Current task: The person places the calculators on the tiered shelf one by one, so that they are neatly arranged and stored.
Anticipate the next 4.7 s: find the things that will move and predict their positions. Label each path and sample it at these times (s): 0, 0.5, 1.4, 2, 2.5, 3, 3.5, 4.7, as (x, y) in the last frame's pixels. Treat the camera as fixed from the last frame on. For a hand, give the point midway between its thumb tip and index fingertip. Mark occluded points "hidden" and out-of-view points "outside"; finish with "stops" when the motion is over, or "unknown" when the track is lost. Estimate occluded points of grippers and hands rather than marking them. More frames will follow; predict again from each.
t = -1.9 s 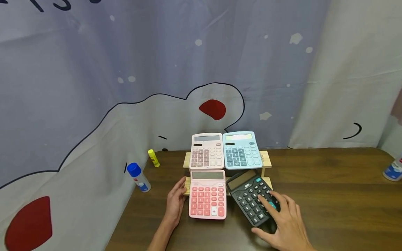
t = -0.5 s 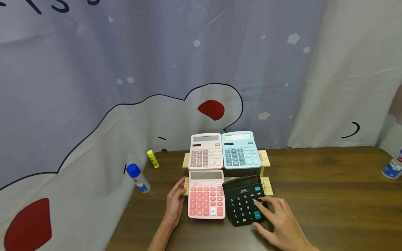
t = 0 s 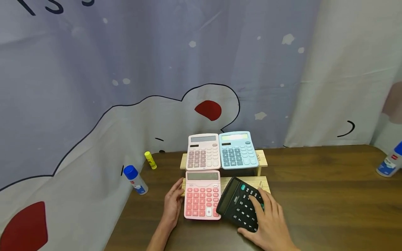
black calculator: (241, 204) (248, 201) (251, 199) (250, 198) (249, 197) (248, 196) (246, 195) (243, 193)
right hand: (242, 212) (247, 206) (250, 207) (251, 209) (251, 209) (247, 209) (248, 209) (243, 208)

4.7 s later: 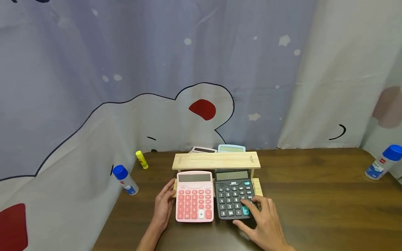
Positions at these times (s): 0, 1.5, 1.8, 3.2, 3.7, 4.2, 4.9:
right hand: (235, 210) (236, 209) (245, 201) (248, 157) unknown

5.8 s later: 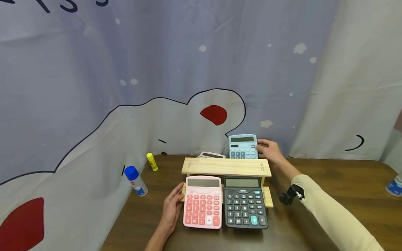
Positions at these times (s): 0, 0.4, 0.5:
light blue calculator: (243, 149) (250, 140) (252, 138)
right hand: (253, 143) (261, 131) (262, 129)

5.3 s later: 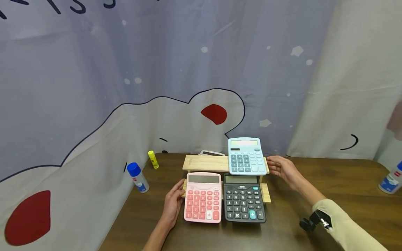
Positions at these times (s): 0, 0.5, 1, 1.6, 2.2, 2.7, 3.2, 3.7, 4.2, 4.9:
pale pink calculator with mauve keys: (212, 153) (212, 153) (212, 153) (212, 153) (212, 153) (212, 153) (212, 153) (211, 153) (210, 153) (195, 145)
left hand: (182, 183) (182, 183) (182, 182) (182, 183) (180, 173) (183, 151) (194, 152) (195, 157) (195, 158) (180, 149)
right hand: (265, 156) (270, 170) (266, 182) (262, 186) stops

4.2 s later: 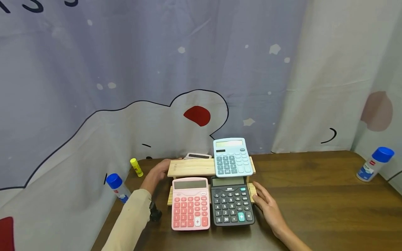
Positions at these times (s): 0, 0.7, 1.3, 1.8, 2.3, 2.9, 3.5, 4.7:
pale pink calculator with mauve keys: (197, 156) (180, 149) (175, 141) (186, 146) (190, 153) (190, 156) (190, 158) (193, 156)
left hand: (181, 161) (165, 154) (160, 148) (170, 151) (173, 156) (173, 160) (174, 161) (178, 159)

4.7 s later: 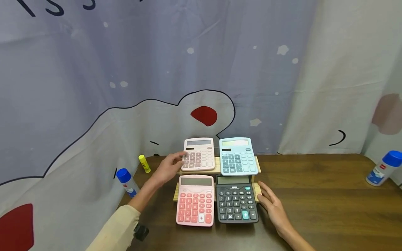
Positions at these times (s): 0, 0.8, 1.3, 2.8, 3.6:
left hand: (184, 157) (184, 152) (183, 151) (185, 148) (176, 145)

